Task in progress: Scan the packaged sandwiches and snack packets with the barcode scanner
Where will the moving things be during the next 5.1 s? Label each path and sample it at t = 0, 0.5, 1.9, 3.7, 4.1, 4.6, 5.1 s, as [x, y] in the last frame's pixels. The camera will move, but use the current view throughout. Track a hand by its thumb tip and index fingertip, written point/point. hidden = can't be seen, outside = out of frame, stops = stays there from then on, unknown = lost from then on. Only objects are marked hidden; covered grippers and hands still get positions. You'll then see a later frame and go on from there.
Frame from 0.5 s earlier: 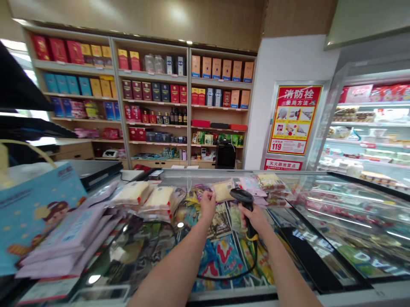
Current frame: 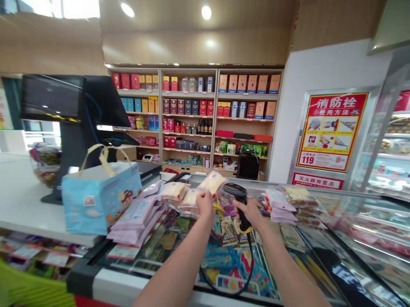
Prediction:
black and yellow barcode scanner: [240, 201] [212, 202] [284, 201] [265, 213] [246, 218] [194, 229] [201, 221]
clear-wrapped sandwich: [212, 183] hidden [191, 194] stops
lilac snack packet: [279, 200] [279, 200] hidden hidden [217, 224] [164, 237] [164, 226]
right hand: [231, 201]/[237, 208] [204, 204]/[210, 205] [275, 199]/[277, 203] [257, 211]/[258, 213] [238, 223]/[242, 223] [188, 240]/[193, 236] [194, 232]/[201, 227]

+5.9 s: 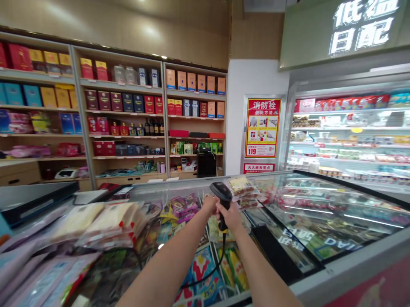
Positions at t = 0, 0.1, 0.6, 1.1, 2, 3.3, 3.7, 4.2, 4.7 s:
black and yellow barcode scanner: [223, 200] [222, 200] [222, 201] [217, 212] [215, 215] [161, 231] [192, 216] [213, 208] [235, 202]
lilac snack packet: [211, 204] [210, 204] [202, 206] [193, 200] [190, 200] [59, 272] [82, 247] [82, 240] [91, 248]
right hand: [215, 204]/[218, 211] [215, 204]/[218, 211] [215, 204]/[216, 206] [208, 213]/[212, 216] [205, 219]/[208, 219] [150, 244]/[162, 238] [183, 223]/[190, 223] [206, 211]/[209, 212] [228, 201]/[230, 207]

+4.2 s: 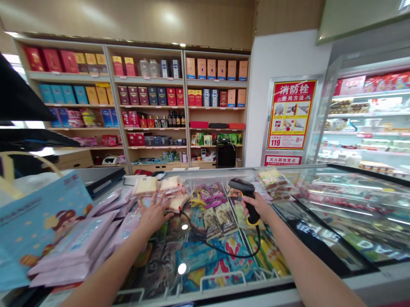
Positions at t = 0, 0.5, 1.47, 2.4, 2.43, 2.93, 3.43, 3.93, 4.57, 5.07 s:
black and yellow barcode scanner: [247, 195] [269, 191] [265, 193] [252, 205] [251, 204] [228, 201] [168, 222] [177, 218] [254, 190] [262, 190]
lilac snack packet: [259, 189] [259, 189] [226, 184] [223, 183] [223, 184] [199, 184] [169, 201] [129, 222] [122, 261] [122, 261]
lilac snack packet: hidden hidden hidden [254, 192] [254, 192] [254, 192] [254, 192] [254, 192] [249, 190] [246, 189]
left hand: [170, 212]/[172, 203] [239, 191]/[236, 195] [220, 189]/[215, 193] [220, 189]/[216, 193] [220, 189]/[216, 193] [195, 193]/[191, 195] unknown
right hand: [242, 197]/[243, 199] [262, 190]/[263, 195] [258, 192]/[259, 197] [245, 207]/[250, 209] [245, 206]/[250, 209] [220, 204]/[225, 205] [156, 231]/[165, 226] [166, 227]/[175, 221] [246, 189]/[249, 193] [254, 187]/[256, 193]

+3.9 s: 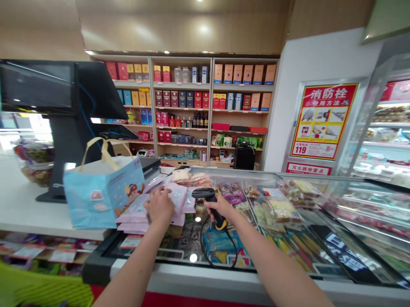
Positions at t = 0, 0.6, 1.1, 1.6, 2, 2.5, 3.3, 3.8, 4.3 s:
black and yellow barcode scanner: [209, 201] [278, 189] [285, 190] [285, 190] [280, 194] [274, 197] [273, 199] [238, 196] [207, 203]
lilac snack packet: [175, 198] [171, 225] stops
lilac snack packet: [276, 194] [271, 191] [267, 190] [262, 188] [247, 178] [244, 178] [245, 179] [206, 181] [179, 199]
left hand: [167, 199]/[171, 193] [245, 197]/[248, 195] [266, 193]/[267, 198] [256, 189]/[255, 188] [245, 186]/[241, 186] [239, 189]/[236, 188] [238, 192]/[237, 189] [199, 194]/[196, 193] [162, 208]/[167, 202]
right hand: [203, 206]/[207, 204] [271, 186]/[272, 191] [278, 186]/[279, 192] [278, 187]/[279, 192] [273, 191]/[276, 196] [267, 197]/[271, 200] [265, 199]/[268, 202] [232, 197]/[235, 200] [201, 207]/[204, 205]

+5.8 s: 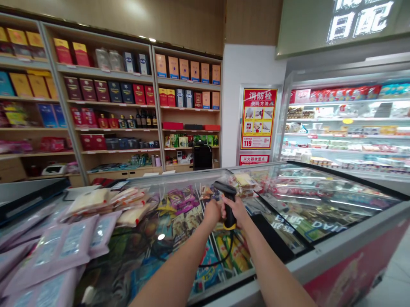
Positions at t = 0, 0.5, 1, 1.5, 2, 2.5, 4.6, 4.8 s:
black and yellow barcode scanner: [228, 199] [227, 205] [226, 207] [219, 206] [170, 212] [95, 243] [234, 191] [232, 193]
clear-wrapped sandwich: [210, 194] [200, 190] [200, 191] [197, 191] [136, 191] [50, 227] [48, 233] [48, 233]
clear-wrapped sandwich: [245, 180] [245, 180] [245, 180] [245, 180] [245, 180] [245, 180] [223, 185] [204, 188]
left hand: [216, 206]/[218, 207] [190, 197]/[190, 200] [190, 197]/[191, 200] [186, 199]/[188, 202] [116, 201]/[115, 206] [14, 243]/[15, 242] [215, 184]/[215, 187] [192, 193]/[193, 196]
right hand: [221, 196]/[223, 203] [218, 204]/[225, 210] [216, 209]/[223, 211] [211, 207]/[216, 210] [157, 220]/[169, 217] [74, 258]/[96, 247] [227, 192]/[228, 194] [223, 195]/[226, 197]

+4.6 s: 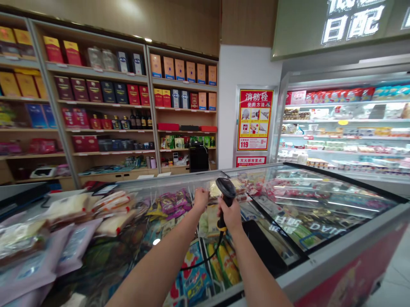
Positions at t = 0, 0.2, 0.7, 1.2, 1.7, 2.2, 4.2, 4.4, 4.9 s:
black and yellow barcode scanner: [225, 196] [223, 199] [215, 212] [214, 211] [192, 213] [88, 240] [222, 195] [215, 199] [205, 213]
clear-wrapped sandwich: [216, 188] [196, 193] [195, 191] [193, 191] [174, 198] [42, 217] [24, 223] stops
clear-wrapped sandwich: [237, 183] [237, 183] [237, 183] [237, 183] [237, 183] [237, 183] [210, 191] [189, 191] [182, 193]
left hand: [208, 188]/[208, 191] [183, 198]/[183, 201] [182, 197]/[181, 200] [180, 198]/[180, 201] [160, 203]/[158, 207] outside [203, 192]/[203, 195] [179, 198]/[177, 203] [170, 202]/[167, 208]
right hand: [217, 197]/[220, 199] [213, 200]/[217, 203] [205, 213]/[212, 220] [205, 213]/[212, 222] [182, 218]/[190, 219] [57, 256]/[85, 249] [213, 196]/[217, 198] [206, 202]/[210, 203] [197, 216]/[203, 218]

